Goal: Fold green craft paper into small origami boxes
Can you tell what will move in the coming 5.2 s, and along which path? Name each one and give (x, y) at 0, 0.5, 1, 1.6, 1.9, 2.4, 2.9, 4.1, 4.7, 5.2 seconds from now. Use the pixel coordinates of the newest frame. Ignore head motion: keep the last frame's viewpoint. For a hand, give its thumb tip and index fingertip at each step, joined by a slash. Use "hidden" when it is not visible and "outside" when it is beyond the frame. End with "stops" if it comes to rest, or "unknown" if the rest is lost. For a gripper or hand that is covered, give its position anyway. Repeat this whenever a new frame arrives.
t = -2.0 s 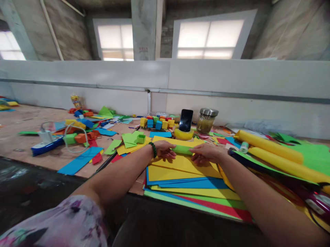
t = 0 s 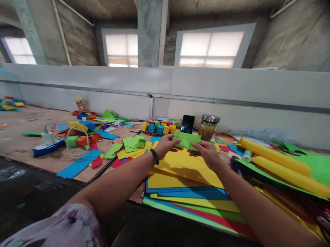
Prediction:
small green craft paper piece: (187, 141) (187, 141) (188, 140) (186, 144) (184, 141) (189, 144) (192, 150) (194, 151) stops
left hand: (184, 138)/(183, 138) (184, 140)/(182, 141) (181, 140)/(180, 141) (176, 139)/(182, 137) (186, 134)/(191, 136) (197, 149)/(196, 155) (199, 154)/(197, 163) (192, 149)/(198, 147) (193, 149)/(197, 149) (193, 149)/(198, 150)
right hand: (189, 143)/(189, 145) (188, 144)/(188, 145) (190, 145)/(190, 143) (192, 145)/(190, 141) (190, 145)/(186, 139) (192, 147)/(192, 137) (193, 150)/(192, 149) (195, 149)/(199, 147) stops

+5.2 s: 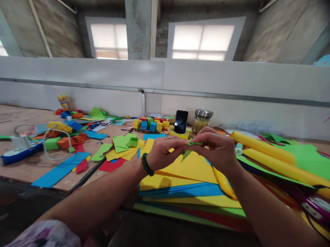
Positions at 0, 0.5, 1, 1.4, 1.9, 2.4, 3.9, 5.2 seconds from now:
small green craft paper piece: (188, 150) (189, 151) (190, 153) (188, 151) (186, 146) (184, 152) (185, 137) (186, 133)
left hand: (186, 146)/(191, 147) (187, 148)/(192, 148) (187, 148)/(192, 150) (188, 146)/(190, 147) (186, 141)/(188, 143) (187, 145)/(189, 147) (182, 134)/(180, 135) (173, 128)/(171, 131)
right hand: (189, 146)/(192, 145) (190, 147)/(193, 146) (190, 146)/(191, 145) (188, 146)/(191, 143) (194, 143)/(196, 142) (188, 145)/(189, 146) (193, 135)/(196, 130) (197, 131)/(203, 131)

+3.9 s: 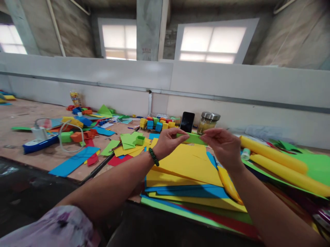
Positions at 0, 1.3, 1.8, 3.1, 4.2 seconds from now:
small green craft paper piece: (192, 139) (193, 134) (183, 136) (193, 146) (194, 148)
left hand: (190, 135)/(187, 137) (181, 129)/(179, 132) (188, 132)/(193, 134) (197, 156)/(197, 160) (202, 162)/(197, 163)
right hand: (201, 137)/(204, 132) (205, 133)/(211, 133) (188, 145)/(192, 143) (201, 137)/(202, 133) (198, 141)/(198, 134)

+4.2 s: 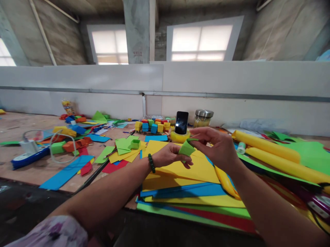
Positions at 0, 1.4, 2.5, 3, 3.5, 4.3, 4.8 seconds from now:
small green craft paper piece: (187, 148) (186, 148) (182, 149) (177, 144) (176, 138) (175, 165) (185, 155)
left hand: (195, 160)/(192, 162) (193, 157)/(194, 147) (190, 146)/(190, 144) (185, 139)/(182, 138) (177, 132)/(174, 131) (182, 156)/(180, 157) (173, 149)/(171, 148)
right hand: (190, 140)/(190, 132) (188, 141)/(190, 133) (190, 137)/(193, 141) (184, 141)/(184, 141) (185, 136)/(188, 140) (183, 155)/(184, 159) (195, 148)/(197, 150)

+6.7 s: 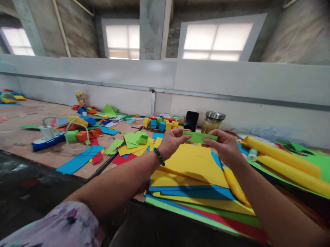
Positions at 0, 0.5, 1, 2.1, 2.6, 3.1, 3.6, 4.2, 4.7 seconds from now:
small green craft paper piece: (199, 138) (200, 138) (199, 138) (199, 140) (196, 140) (196, 137) (195, 140) (194, 134) (192, 140)
left hand: (196, 136)/(192, 132) (200, 137)/(198, 134) (201, 136)/(201, 135) (197, 134)/(196, 134) (195, 133)/(190, 136) (199, 134)/(208, 131) (194, 130)/(193, 135) (187, 125)/(186, 128) (191, 132)/(188, 137)
right hand: (203, 139)/(208, 137) (205, 138)/(207, 139) (204, 139)/(205, 140) (204, 140)/(206, 140) (202, 139)/(203, 139) (199, 139)/(200, 138) (201, 139)/(201, 139) (206, 137)/(207, 135) (197, 143)/(198, 144)

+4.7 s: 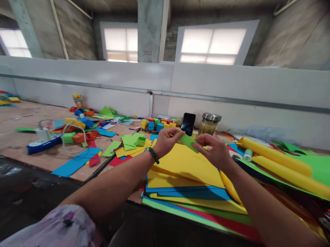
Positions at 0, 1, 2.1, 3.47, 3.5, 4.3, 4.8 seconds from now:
small green craft paper piece: (188, 141) (192, 140) (189, 144) (187, 150) (187, 150) (189, 152) (188, 156)
left hand: (187, 133)/(184, 138) (194, 136)/(201, 136) (184, 155)/(191, 150) (191, 142)/(195, 148) (191, 142)/(195, 148) (193, 145)/(194, 154) (194, 150)/(187, 156)
right hand: (193, 144)/(194, 144) (195, 143)/(196, 145) (195, 140)/(193, 135) (194, 142)/(193, 139) (194, 142)/(193, 139) (194, 142)/(195, 143) (193, 142)/(194, 144)

